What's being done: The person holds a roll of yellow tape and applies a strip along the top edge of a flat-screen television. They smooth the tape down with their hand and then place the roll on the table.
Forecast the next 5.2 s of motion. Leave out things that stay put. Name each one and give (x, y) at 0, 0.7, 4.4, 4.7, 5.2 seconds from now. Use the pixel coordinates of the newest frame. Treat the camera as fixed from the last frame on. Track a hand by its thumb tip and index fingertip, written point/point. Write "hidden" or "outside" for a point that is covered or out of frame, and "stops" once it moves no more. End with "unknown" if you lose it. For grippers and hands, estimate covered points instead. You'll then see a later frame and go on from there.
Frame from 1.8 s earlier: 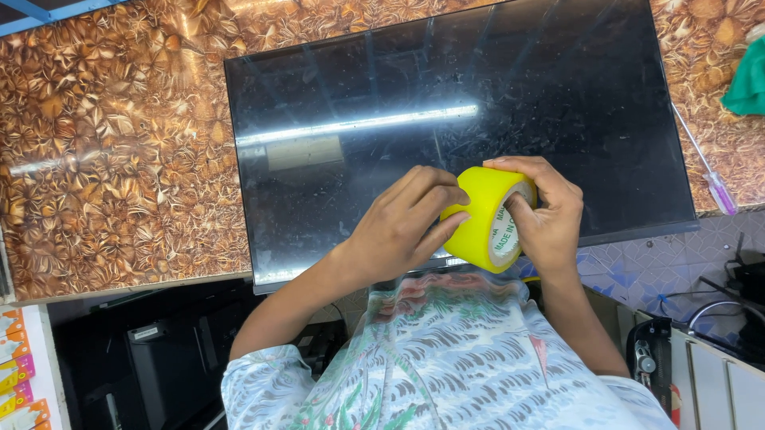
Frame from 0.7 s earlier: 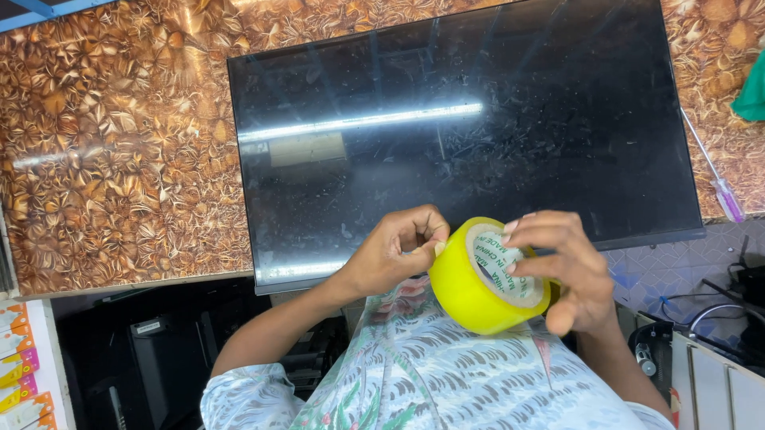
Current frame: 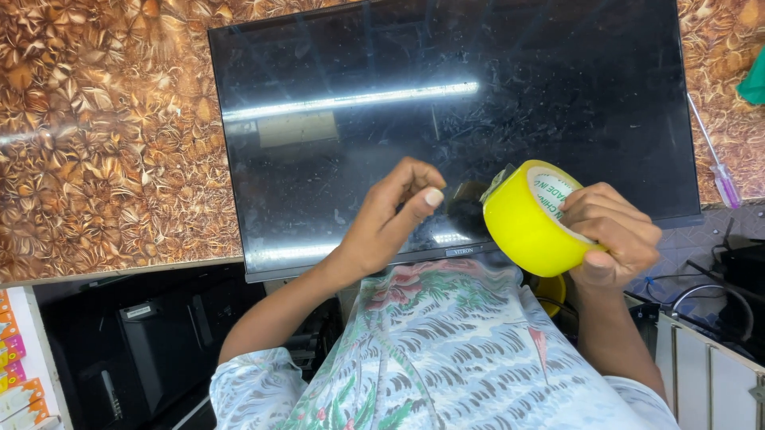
yellow tape roll: (541, 219) (532, 242) hidden hidden hidden
left hand: (431, 193)/(441, 189) (463, 216)/(461, 226) (304, 4)/(282, 20) stops

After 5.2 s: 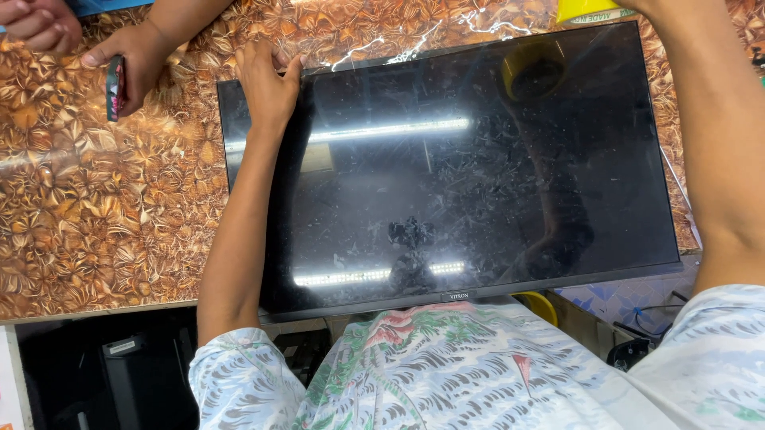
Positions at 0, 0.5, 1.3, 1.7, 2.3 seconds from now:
left hand: (305, 53)/(281, 67) (289, 57)/(269, 67) (295, 53)/(275, 70) (285, 54)/(269, 73) (265, 34)/(248, 47)

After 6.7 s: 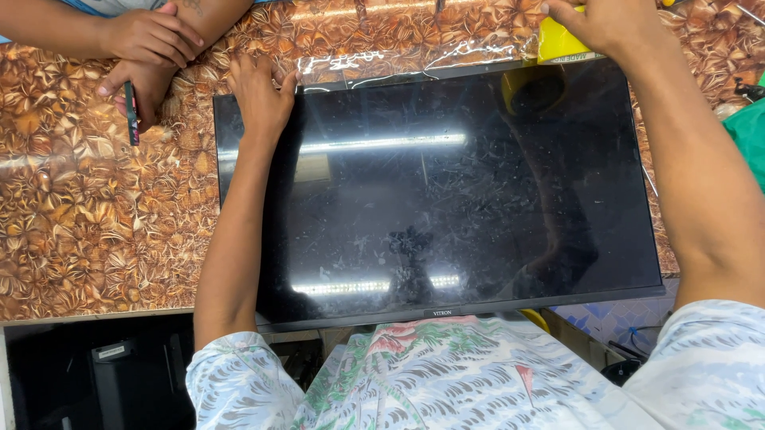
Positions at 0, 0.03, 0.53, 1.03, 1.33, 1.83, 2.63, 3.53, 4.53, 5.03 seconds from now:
left hand: (301, 71)/(277, 83) (301, 71)/(277, 83) (297, 73)/(277, 81) (298, 72)/(278, 80) (298, 72)/(277, 80) (299, 71)/(275, 75) (314, 81)/(269, 68) (301, 82)/(244, 66) (492, 135)/(487, 82) (502, 132)/(491, 80)

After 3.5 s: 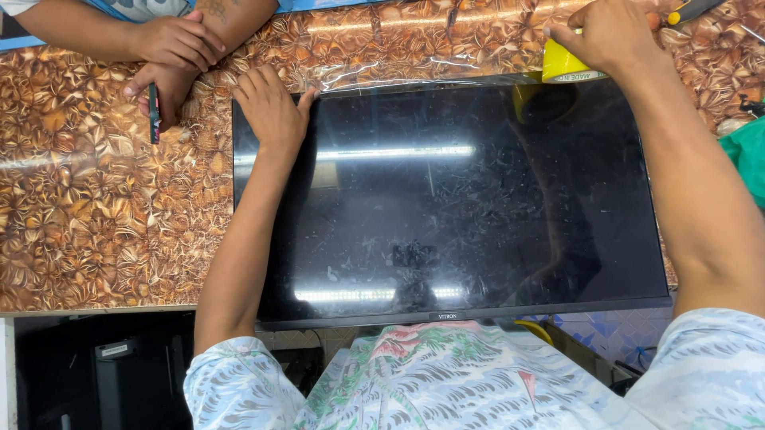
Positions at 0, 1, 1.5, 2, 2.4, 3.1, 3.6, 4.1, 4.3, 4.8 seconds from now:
left hand: (318, 88)/(265, 71) (502, 144)/(498, 93) (511, 142)/(502, 91) unknown

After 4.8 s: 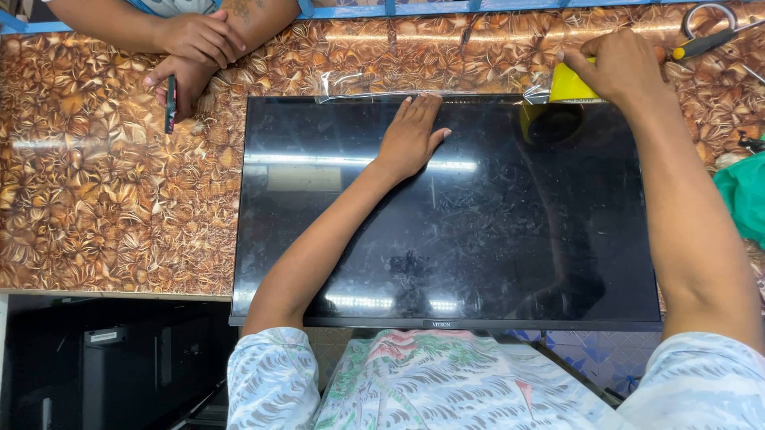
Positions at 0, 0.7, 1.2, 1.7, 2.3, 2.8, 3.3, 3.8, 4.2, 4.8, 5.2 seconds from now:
yellow tape roll: (577, 81) (580, 78) (579, 80) (579, 82) (569, 89) (567, 93) (570, 88) (573, 89) (580, 93) (583, 85) (579, 82)
left hand: (450, 130)/(441, 98) (420, 126)/(411, 95) (396, 127)/(383, 96) (412, 118)/(386, 88) (524, 130)/(517, 96) (532, 128)/(543, 115) (527, 133)/(530, 104) (506, 127)/(500, 99) (522, 133)/(521, 109) (522, 134)/(517, 105) (522, 131)/(514, 103)
right hand: (564, 53)/(583, 50) (565, 50)/(582, 50) (565, 50)/(582, 52) (563, 51)/(599, 76) (554, 57)/(585, 82) (549, 61)/(583, 84) (549, 65)/(578, 79) (563, 57)/(585, 72) (581, 52)/(606, 82) (599, 39)/(602, 70) (580, 32)/(605, 64)

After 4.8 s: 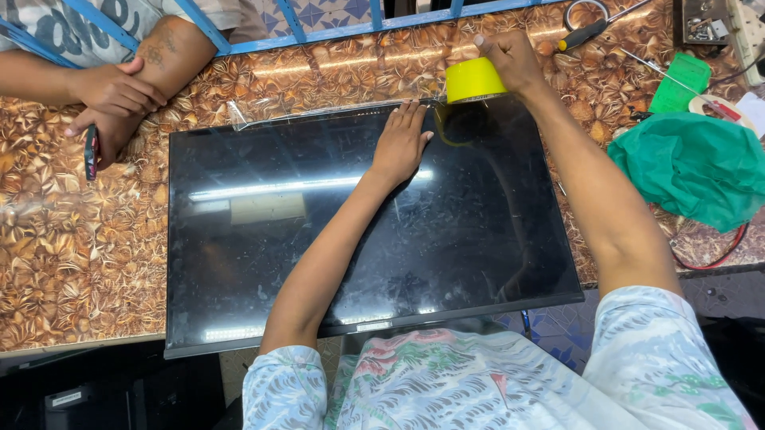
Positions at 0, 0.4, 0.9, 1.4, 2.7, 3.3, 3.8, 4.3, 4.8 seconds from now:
yellow tape roll: (476, 81) (472, 79) (474, 77) (474, 77) (503, 75) (499, 79) stops
right hand: (477, 39)/(490, 66) (461, 34)/(490, 60) (458, 32)/(490, 55) (457, 31)/(490, 52) (480, 39)/(511, 58) (478, 45)/(501, 60) (476, 47)/(502, 61) (476, 48)/(496, 57) (478, 47)/(513, 65)

